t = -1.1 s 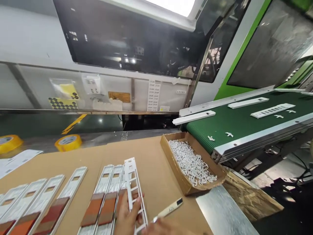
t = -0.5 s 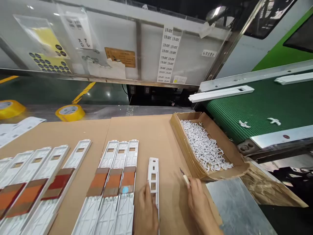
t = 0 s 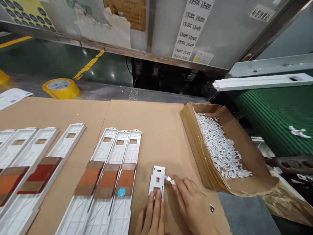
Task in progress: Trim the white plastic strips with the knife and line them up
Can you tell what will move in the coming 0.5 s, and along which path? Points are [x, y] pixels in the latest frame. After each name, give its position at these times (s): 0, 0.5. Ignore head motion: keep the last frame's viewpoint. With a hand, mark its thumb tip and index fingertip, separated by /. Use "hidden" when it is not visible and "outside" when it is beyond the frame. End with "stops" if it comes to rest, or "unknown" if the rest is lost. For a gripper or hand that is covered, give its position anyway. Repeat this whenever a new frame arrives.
cream-handled trimming knife: [174, 184] [166, 182]

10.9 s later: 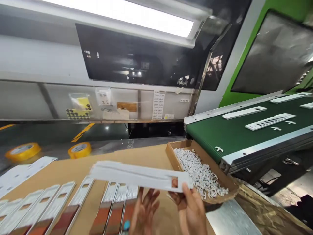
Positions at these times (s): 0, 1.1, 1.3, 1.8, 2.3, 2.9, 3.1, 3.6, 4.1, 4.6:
white plastic strip with one square window: [142, 176] outside outside outside outside outside outside outside outside outside
right hand: [183, 182]/[180, 179] outside outside outside outside outside outside outside outside outside

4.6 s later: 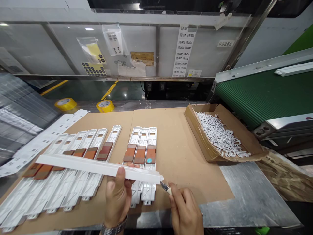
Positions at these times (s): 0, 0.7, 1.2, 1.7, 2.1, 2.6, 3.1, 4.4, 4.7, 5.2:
white plastic strip with one square window: [100, 168] [102, 168] [123, 176] [87, 189] [108, 167] [116, 163] [120, 162] [122, 158] [120, 156] [127, 159]
cream-handled trimming knife: [169, 191] [169, 194] [190, 176] [195, 186] [169, 195] [154, 206] [153, 205] [153, 210] [164, 206] [170, 202]
left hand: [123, 166]/[128, 166] [121, 168]/[129, 168] [125, 175]/[131, 177] unknown
right hand: [172, 198]/[170, 183] [171, 202]/[169, 185] [189, 181]/[188, 167] [178, 183]/[173, 178] [163, 206]/[157, 182] [156, 208]/[152, 211] [155, 207]/[157, 219] [155, 208]/[159, 220] [157, 210]/[158, 211] [166, 180]/[166, 192]

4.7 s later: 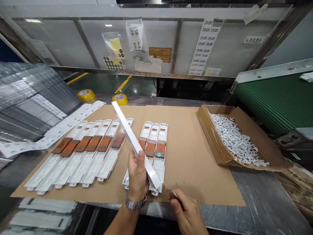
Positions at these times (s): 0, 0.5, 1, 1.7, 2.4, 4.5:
white plastic strip with one square window: [136, 146] [143, 149] [116, 151] [112, 151] [114, 151] [177, 179]
cream-handled trimming knife: [174, 198] [181, 195] [173, 188] [167, 186] [171, 186] hidden
left hand: [143, 150]/[143, 148] [151, 165]/[149, 146] [143, 160]/[127, 150] [143, 158]/[123, 149] [141, 158]/[129, 153] unknown
right hand: [168, 200]/[168, 202] [179, 174]/[177, 185] [174, 195]/[172, 178] [169, 191]/[166, 180] [172, 192]/[170, 180] [205, 147]/[199, 143]

